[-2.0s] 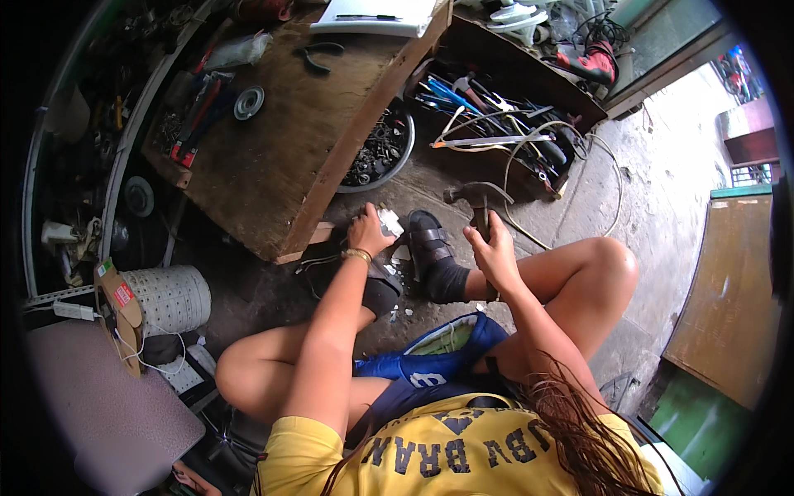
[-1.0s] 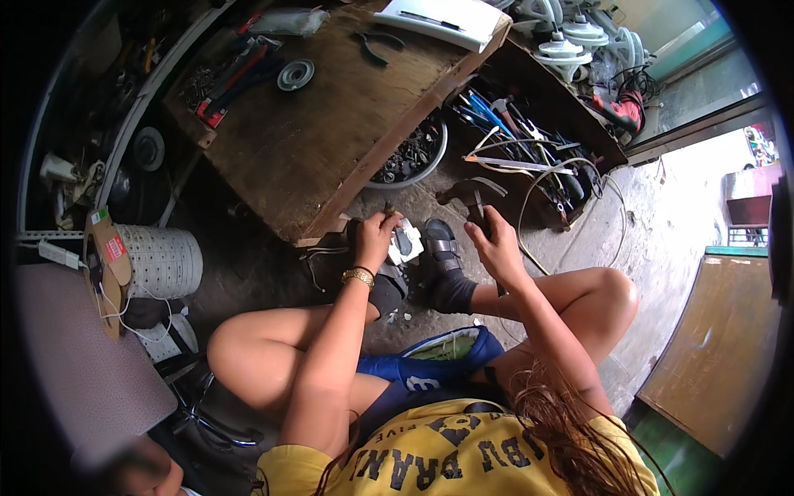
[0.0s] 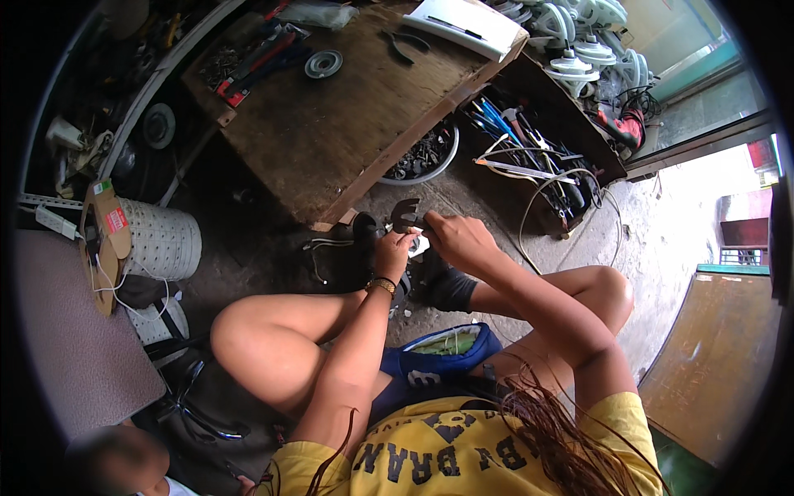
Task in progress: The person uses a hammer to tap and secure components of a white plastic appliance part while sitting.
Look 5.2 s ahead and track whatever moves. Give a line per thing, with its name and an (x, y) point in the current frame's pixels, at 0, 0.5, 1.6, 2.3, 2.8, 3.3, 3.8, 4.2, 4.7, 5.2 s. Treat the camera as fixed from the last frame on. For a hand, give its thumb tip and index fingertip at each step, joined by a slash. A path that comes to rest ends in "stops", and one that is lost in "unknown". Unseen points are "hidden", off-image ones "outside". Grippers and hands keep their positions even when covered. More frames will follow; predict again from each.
claw hammer: (416, 222) (436, 217) (449, 246) (477, 255) (459, 245) (485, 234) (486, 226) (452, 214) (432, 223) (455, 225)
thin metal punch: (404, 234) (406, 242) (421, 249) (419, 251) (440, 270) (468, 251) (465, 253) hidden hidden hidden
left hand: (412, 235)/(412, 232) (412, 238)/(410, 235) (423, 252)/(423, 249) (422, 253)/(422, 249) (445, 277)/(441, 272) (406, 249)/(397, 206) (406, 269)/(405, 233) (416, 273)/(417, 224) (407, 276)/(401, 228) (415, 262)/(391, 230)
right hand: (427, 233)/(436, 226) (436, 218)/(444, 209) (455, 263)/(463, 257) (460, 260)/(469, 252) (444, 267)/(460, 262) (468, 252)/(481, 253) (470, 244)/(480, 247) (438, 231)/(458, 229) (427, 243)/(442, 236) (445, 243)/(461, 237)

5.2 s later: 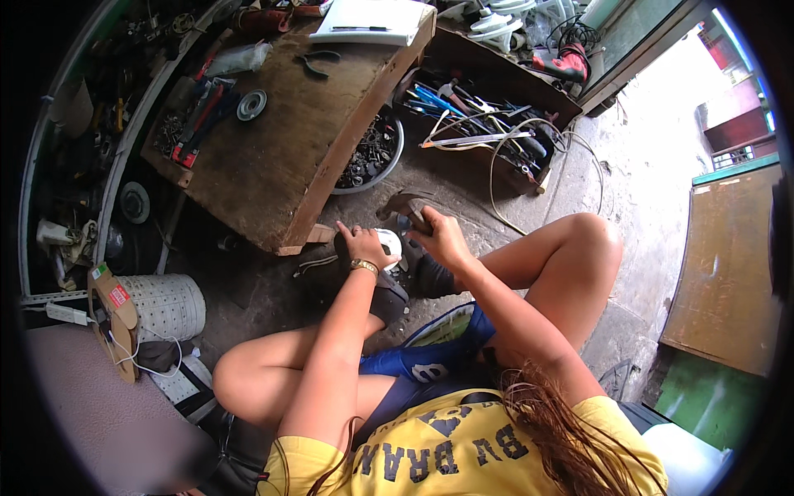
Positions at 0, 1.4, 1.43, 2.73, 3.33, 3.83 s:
claw hammer: (416, 213) (437, 198) (429, 200) (388, 207) (417, 202) (413, 192)
thin metal punch: hidden (384, 223) (383, 223) (374, 240) (375, 220) (404, 212)
left hand: (396, 260)/(366, 237) (388, 227)/(390, 226) (388, 227)/(389, 227) (377, 238)/(383, 235) (381, 223)/(383, 223) (410, 220)/(408, 221)
right hand: (411, 234)/(425, 223) (443, 211)/(446, 204) (438, 212)/(441, 204) (405, 211)/(406, 201) (424, 208)/(431, 209) (407, 209)/(416, 201)

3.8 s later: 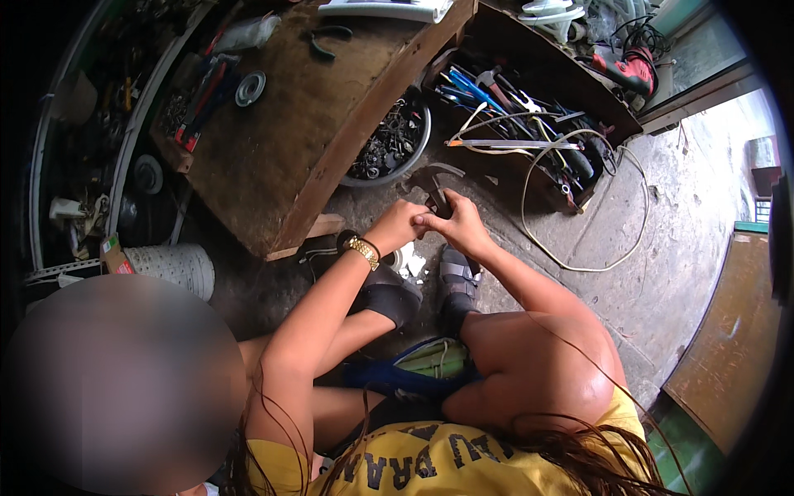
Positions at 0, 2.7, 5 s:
claw hammer: (435, 193) (527, 279) (527, 279)
white plastic appliance part: (401, 254) (427, 240) (415, 252)
thin metal punch: (422, 216) (501, 272) (501, 272)
left hand: (427, 226)/(425, 226) (436, 260)/(407, 221) (415, 238)/(399, 235)

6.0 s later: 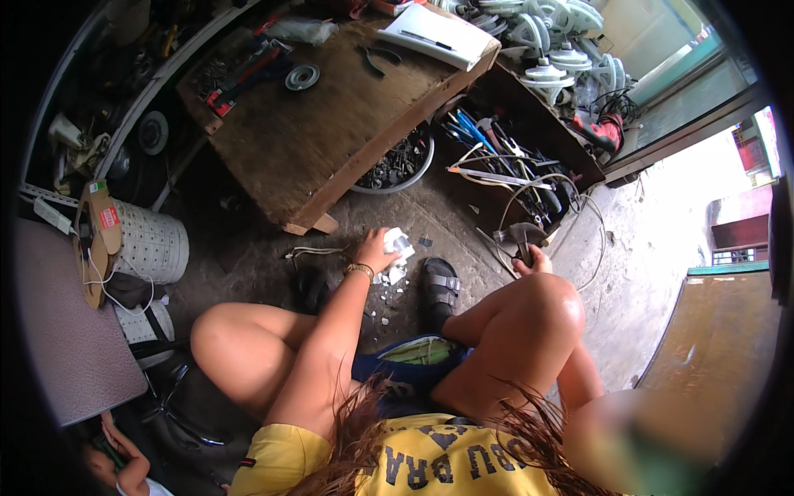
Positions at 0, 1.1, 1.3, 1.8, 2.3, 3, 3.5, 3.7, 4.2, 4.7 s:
claw hammer: (524, 246) (410, 227) (409, 224) (406, 235) (399, 247) (420, 237) (443, 233) (434, 234) (461, 177) (453, 197)
white plastic appliance part: (396, 246) (397, 258) (396, 259) (400, 262) (397, 250) stops
thin metal punch: (495, 249) hidden hidden hidden hidden (397, 256) (393, 250) (393, 247) (395, 244) (401, 236)
left hand: (401, 256)/(384, 230) (395, 275)/(386, 249) (394, 276)/(387, 236) (399, 277)/(396, 251) (388, 268)/(384, 247) (397, 262)/(399, 257) (395, 257)/(399, 255) (395, 256)/(400, 252) (392, 253)/(395, 252) (400, 245)/(401, 242)
right hand: (520, 260)/(529, 253) (434, 244)/(434, 234) (431, 239)/(430, 229) (421, 256)/(420, 248) (412, 264)/(418, 256) (418, 255)/(429, 243) (438, 255)/(448, 244) (430, 254)/(443, 245) (446, 218)/(447, 206) (437, 223)/(447, 219)

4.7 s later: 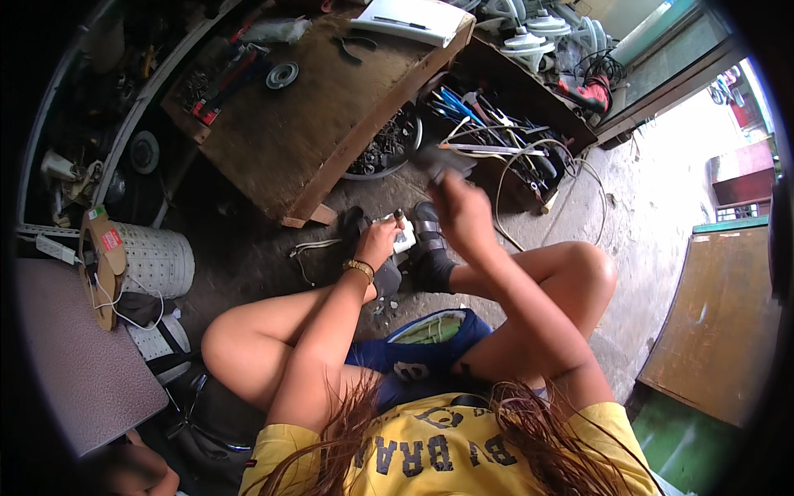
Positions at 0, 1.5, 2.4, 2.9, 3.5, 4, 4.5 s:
claw hammer: (440, 171) (426, 203) (420, 225) (423, 197) (426, 226) (416, 215) (443, 186)
thin metal punch: (398, 218) (398, 235) (402, 241) (401, 239) (406, 244) (415, 231) (424, 216)
left hand: (398, 227)/(398, 225) (401, 240)/(403, 238) (405, 245)/(406, 242) (401, 245)/(403, 241) (409, 249)/(410, 245) (419, 249)/(417, 241) (399, 245)/(391, 198)
right hand: (427, 198)/(437, 193) (428, 219)/(439, 215) (428, 237)/(437, 228) (419, 220)/(428, 208) (433, 240)/(443, 228) (415, 243)/(426, 229) (435, 212)/(449, 200)

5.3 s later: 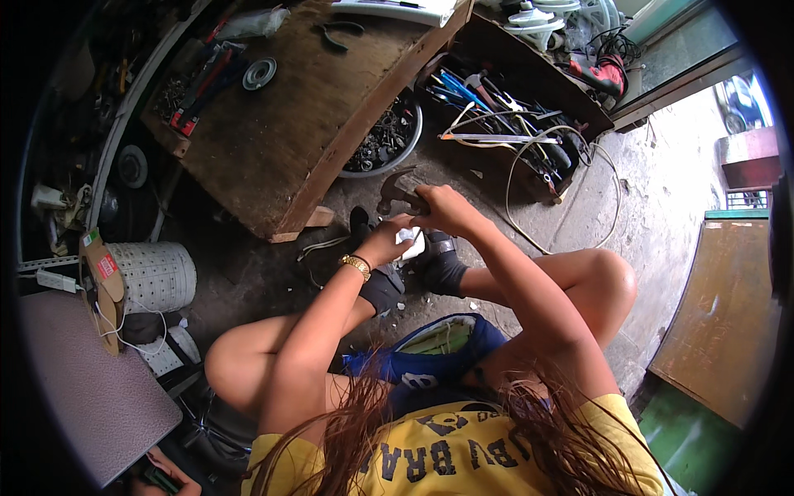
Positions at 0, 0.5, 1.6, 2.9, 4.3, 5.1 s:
claw hammer: (408, 197) (433, 178) (480, 80) (467, 196) (454, 221) (446, 229)
thin metal punch: (420, 218) (414, 219) (407, 217) (405, 237) (420, 230) hidden
left hand: (414, 244)/(418, 225) (418, 234)/(415, 235) (413, 235)/(409, 237) (417, 243)/(416, 242) (421, 239)/(421, 238) (436, 266)/(435, 243)
right hand: (415, 223)/(422, 203) (440, 190)/(452, 194) (471, 134)/(478, 132) (454, 215)/(467, 216) (460, 231)/(472, 228) (431, 248)/(451, 239)

